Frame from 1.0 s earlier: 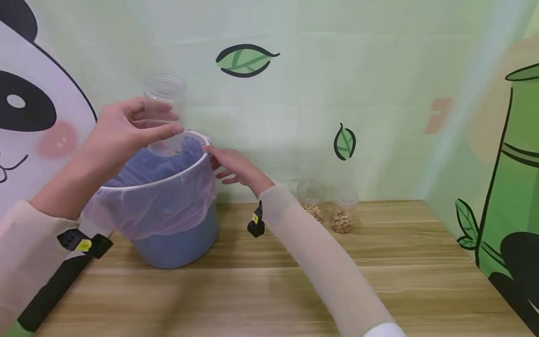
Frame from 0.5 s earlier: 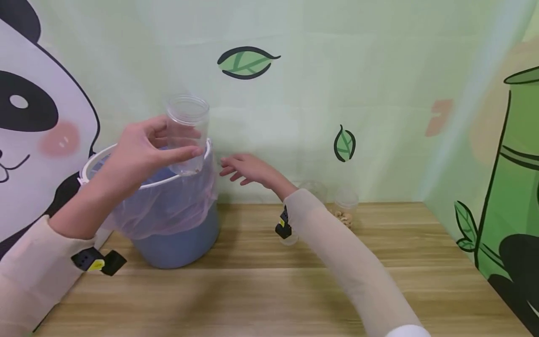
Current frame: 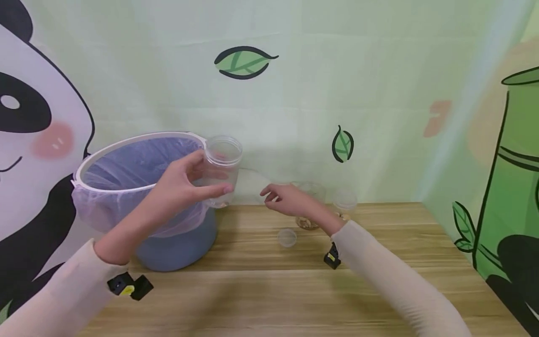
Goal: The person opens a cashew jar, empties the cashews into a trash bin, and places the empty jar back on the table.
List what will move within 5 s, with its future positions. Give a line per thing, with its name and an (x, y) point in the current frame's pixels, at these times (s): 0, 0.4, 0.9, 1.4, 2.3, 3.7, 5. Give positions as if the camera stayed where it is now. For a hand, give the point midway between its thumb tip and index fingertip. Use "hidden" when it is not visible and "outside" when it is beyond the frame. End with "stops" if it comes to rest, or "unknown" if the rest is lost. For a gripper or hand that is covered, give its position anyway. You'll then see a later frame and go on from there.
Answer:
small empty clear jar: (221, 171) (238, 184) (252, 201) (252, 215) stops
small clear lid: (287, 238) (287, 238) (287, 238) (286, 237) (274, 227) (271, 224) (271, 224)
left hand: (230, 173) (246, 183) (257, 201) (257, 209) (255, 208) (245, 196) (273, 219)
right hand: (260, 198) (284, 219) (292, 235) (291, 239) (280, 233) (287, 227) (317, 192)

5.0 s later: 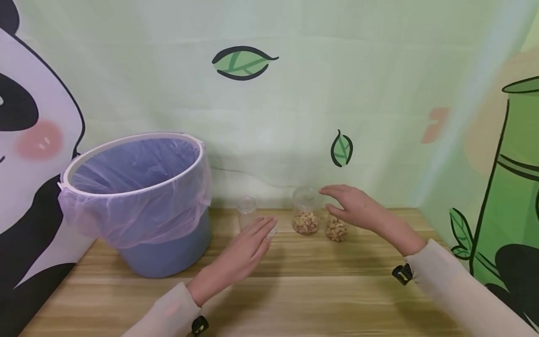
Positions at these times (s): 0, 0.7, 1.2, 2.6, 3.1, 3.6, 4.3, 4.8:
wide clear cashew jar: (307, 212) (307, 212) (307, 212) (307, 212) (307, 213) (307, 215) (304, 235) (300, 244)
wide clear lid: (307, 195) (307, 195) (307, 195) (307, 198) hidden hidden (304, 215) (299, 226)
left hand: (271, 224) (284, 219) (286, 210) (302, 204) (299, 202) unknown
right hand: (316, 197) (317, 191) (315, 191) (291, 185) (291, 194) (292, 190) (289, 211) (281, 225)

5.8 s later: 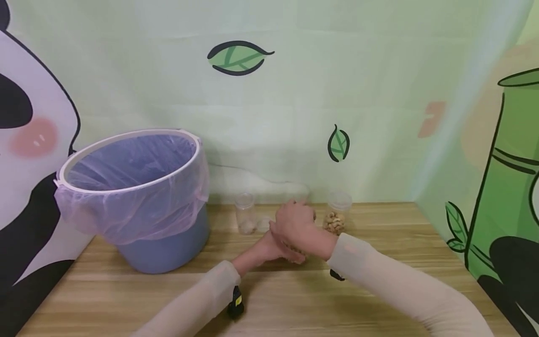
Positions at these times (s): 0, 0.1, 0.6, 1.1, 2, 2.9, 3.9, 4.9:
right hand: (276, 219) (277, 221) (277, 218) (279, 218) (284, 220) (300, 217) (277, 219) (275, 215)

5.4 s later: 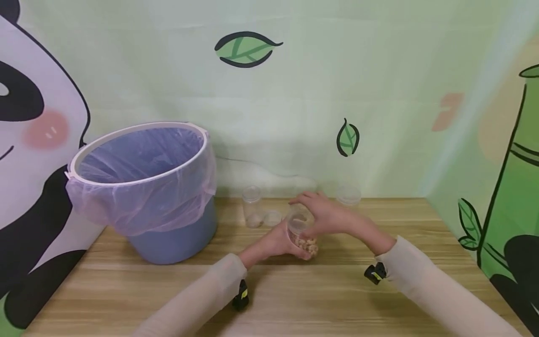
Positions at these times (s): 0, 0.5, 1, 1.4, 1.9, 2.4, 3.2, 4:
wide clear cashew jar: (302, 235) (303, 235) (304, 234) (304, 234) (303, 232) (292, 231) (261, 232) (239, 230)
wide clear lid: (302, 214) (317, 209) (334, 227) (334, 248) (331, 250) (320, 251) stops
left hand: (303, 231) (302, 230) (301, 231) (301, 231) (300, 229) (290, 227) (264, 227) (243, 228)
right hand: (291, 214) (304, 206) (324, 224) (325, 241) (325, 247) (315, 245) (313, 220) (284, 204)

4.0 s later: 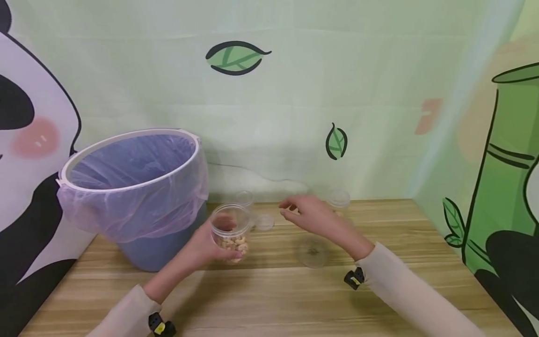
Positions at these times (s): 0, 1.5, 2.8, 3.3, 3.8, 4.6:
wide clear cashew jar: (232, 233) (188, 209) (148, 148) (139, 129) (135, 125) (137, 105)
left hand: (236, 231) (200, 208) (163, 147) (152, 133) (147, 129) (145, 122)
right hand: (276, 207) (222, 178) (196, 155) stops

